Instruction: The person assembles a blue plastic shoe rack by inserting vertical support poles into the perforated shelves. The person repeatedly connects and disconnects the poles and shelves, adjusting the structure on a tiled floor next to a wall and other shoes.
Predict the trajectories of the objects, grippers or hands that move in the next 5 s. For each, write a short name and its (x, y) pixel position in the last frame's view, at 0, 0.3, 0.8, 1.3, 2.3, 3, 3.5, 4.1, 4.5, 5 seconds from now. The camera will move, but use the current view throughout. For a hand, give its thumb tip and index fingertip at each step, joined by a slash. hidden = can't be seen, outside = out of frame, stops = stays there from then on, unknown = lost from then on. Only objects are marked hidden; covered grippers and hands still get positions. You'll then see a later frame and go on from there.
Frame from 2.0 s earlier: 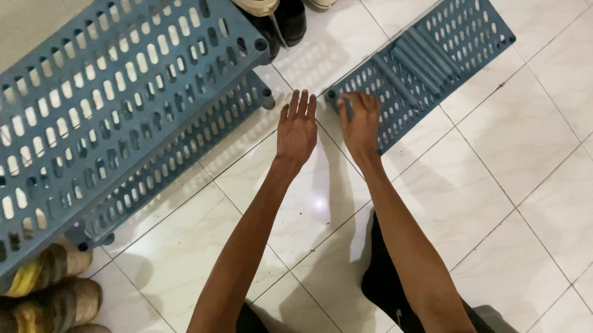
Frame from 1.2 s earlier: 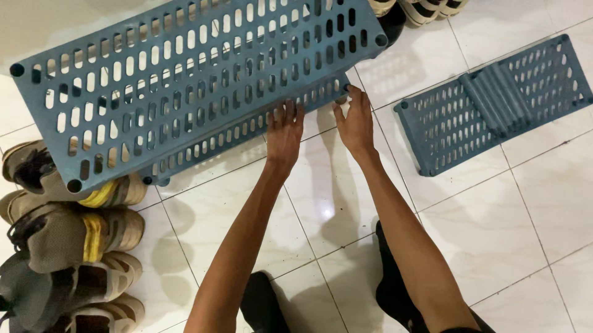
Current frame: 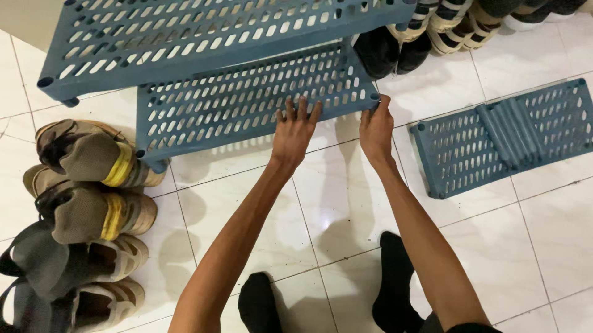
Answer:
blue plastic shoe rack: (241, 65) (242, 60) (240, 79) (238, 97) (229, 110) (250, 118) (253, 117) (246, 118) (244, 118) (239, 122)
left hand: (297, 135)/(316, 101) (297, 137)/(318, 103) (292, 150)/(310, 120) (295, 156)/(309, 133) (348, 87)/(361, 61) (417, 76)/(407, 33) (418, 80)/(417, 43) (413, 76)/(395, 61) (411, 77)/(397, 60) (412, 79)/(399, 66)
right hand: (366, 107)/(374, 98) (370, 114)/(377, 103) (357, 125)/(364, 119) (380, 111)/(375, 108) (377, 97)/(383, 92) (412, 68)/(402, 45) (392, 82)/(383, 62) (398, 91)/(393, 63) (393, 93)/(388, 62) (368, 96)/(368, 91)

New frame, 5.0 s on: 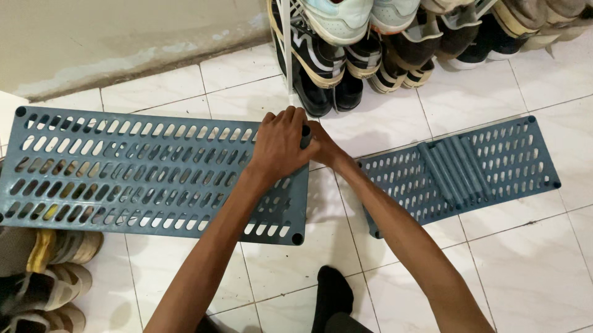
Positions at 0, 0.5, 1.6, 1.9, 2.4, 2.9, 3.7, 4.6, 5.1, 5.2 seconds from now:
blue plastic shoe rack: (158, 174) (152, 167) (162, 136) (157, 130) (149, 122) (145, 122) (138, 117) stops
left hand: (313, 138)/(300, 125) (299, 127)/(294, 131) (317, 122)/(315, 116) (309, 119)/(305, 119) (300, 117)/(294, 120) (298, 119)/(292, 120) (294, 115)/(287, 117) stops
right hand: (292, 144)/(295, 138) (286, 141)/(291, 145) (300, 133)/(306, 134) (296, 131)/(299, 132) (283, 128)/(287, 129) (284, 135)/(290, 134) (285, 132)/(287, 134) (287, 140)/(281, 124) (279, 130)/(282, 132) (275, 130)/(279, 131)

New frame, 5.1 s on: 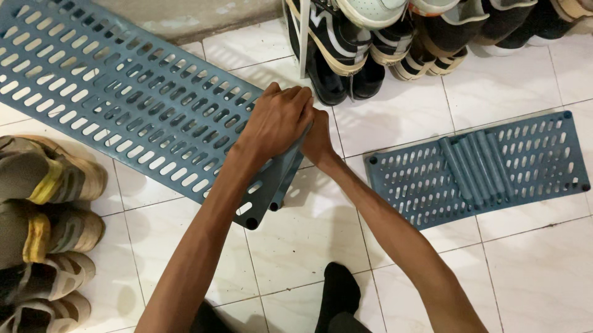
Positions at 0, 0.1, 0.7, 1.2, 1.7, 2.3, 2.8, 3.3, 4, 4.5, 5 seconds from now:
right hand: (291, 121)/(294, 123) (287, 120)/(292, 121) (292, 126)/(295, 121) (302, 133)/(293, 123) (287, 120)/(290, 122) (298, 134)/(292, 122) (290, 117)/(290, 120) (304, 136)/(299, 119) (294, 127)/(296, 124) (300, 138)/(295, 130) (289, 126)/(289, 125)

